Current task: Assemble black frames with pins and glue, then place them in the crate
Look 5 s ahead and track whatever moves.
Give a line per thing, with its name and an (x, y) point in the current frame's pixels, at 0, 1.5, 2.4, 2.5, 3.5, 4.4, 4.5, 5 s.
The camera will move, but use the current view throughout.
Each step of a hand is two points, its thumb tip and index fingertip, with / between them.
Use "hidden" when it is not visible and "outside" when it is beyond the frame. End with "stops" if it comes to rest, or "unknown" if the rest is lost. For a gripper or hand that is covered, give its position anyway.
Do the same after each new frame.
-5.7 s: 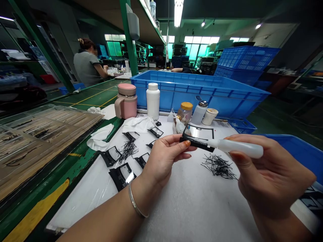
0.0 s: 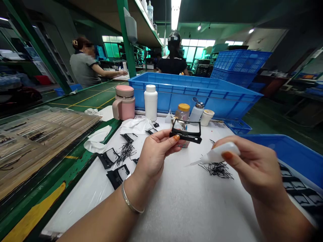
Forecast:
black plastic frame: (186, 131) (175, 121) (176, 123) (176, 123) (188, 135) (186, 133) (186, 133) (166, 123)
thin metal pick: hidden hidden hidden hidden (210, 131) (220, 132) (225, 131) (198, 122)
left hand: (181, 135)/(181, 131) (170, 127)/(168, 122) (171, 127)/(170, 123) (171, 127)/(169, 123) (184, 137)/(184, 133) (182, 136)/(183, 133) (181, 136)/(183, 132) (163, 125)/(161, 121)

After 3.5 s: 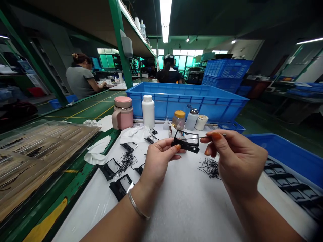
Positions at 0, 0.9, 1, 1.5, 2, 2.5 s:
black plastic frame: (186, 141) (184, 140) (184, 140) (165, 131) (170, 129) (200, 151)
thin metal pick: (204, 137) (213, 138) (217, 137) (194, 129) hidden hidden
left hand: (182, 143)/(182, 139) (180, 143)/(181, 139) (180, 143)/(181, 139) (162, 133)/(161, 129) (166, 133)/(165, 129) (187, 156)/(201, 149)
right hand: (214, 134)/(208, 135) (227, 131)/(224, 133) (234, 129)/(231, 131) (203, 121)/(199, 127) (187, 126)/(186, 125) (217, 146)/(215, 164)

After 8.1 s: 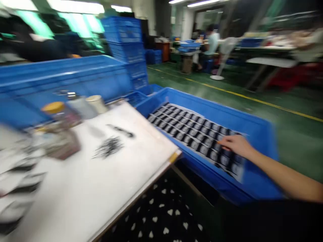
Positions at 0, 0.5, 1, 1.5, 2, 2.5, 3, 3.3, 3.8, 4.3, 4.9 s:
black plastic frame: hidden (5, 198) outside outside (26, 172) (59, 138) (55, 137) (43, 151) (31, 168) (37, 172) (40, 170)
thin black pin: hidden hidden hidden hidden hidden hidden hidden (29, 157) (23, 171) (41, 172) (47, 170)
right hand: (216, 140)/(222, 150) (65, 169)/(79, 168) (31, 161)/(46, 162) (1, 164)/(17, 166) (10, 164)/(34, 162) (59, 133)/(72, 130) (52, 133)/(67, 131) (45, 146)/(60, 142) (44, 159)/(46, 155) (46, 169)/(37, 162) (54, 170)/(38, 161)

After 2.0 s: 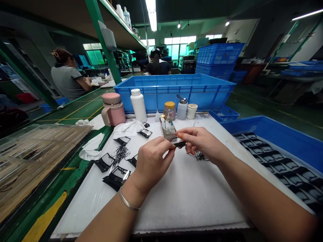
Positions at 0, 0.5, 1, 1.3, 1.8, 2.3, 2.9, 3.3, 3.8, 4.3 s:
black plastic frame: (179, 143) (193, 130) (197, 129) (193, 135) (179, 142) (178, 146) (176, 145) (175, 145) (175, 146) (175, 143)
thin black pin: hidden hidden hidden (188, 136) (176, 142) (178, 147) (178, 147) hidden hidden hidden
left hand: (172, 148)/(175, 151) (189, 159)/(193, 158) (187, 154)/(191, 158) (187, 144)/(191, 137) (169, 140)/(172, 138) (174, 145)/(175, 144) (174, 148)/(177, 148) (173, 148)/(176, 150) (173, 148)/(176, 150) (173, 144)/(168, 135)
right hand: (178, 135)/(175, 138) (198, 127)/(197, 127) (199, 125)/(196, 127) (192, 132)/(190, 132) (184, 140)/(178, 137) (181, 146)/(173, 138) (182, 150)/(173, 138) (183, 150)/(172, 138) (180, 150)/(173, 139) (182, 146)/(176, 136)

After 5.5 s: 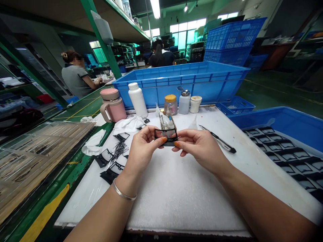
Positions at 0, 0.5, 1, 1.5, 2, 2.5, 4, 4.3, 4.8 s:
right hand: (174, 143)/(170, 137) (175, 139)/(174, 140) (173, 142)/(171, 140) (174, 143)/(171, 140) (175, 142)/(168, 138) (175, 141)/(168, 137) (174, 140)/(170, 138) (173, 140)/(172, 141) (173, 140)/(174, 143)

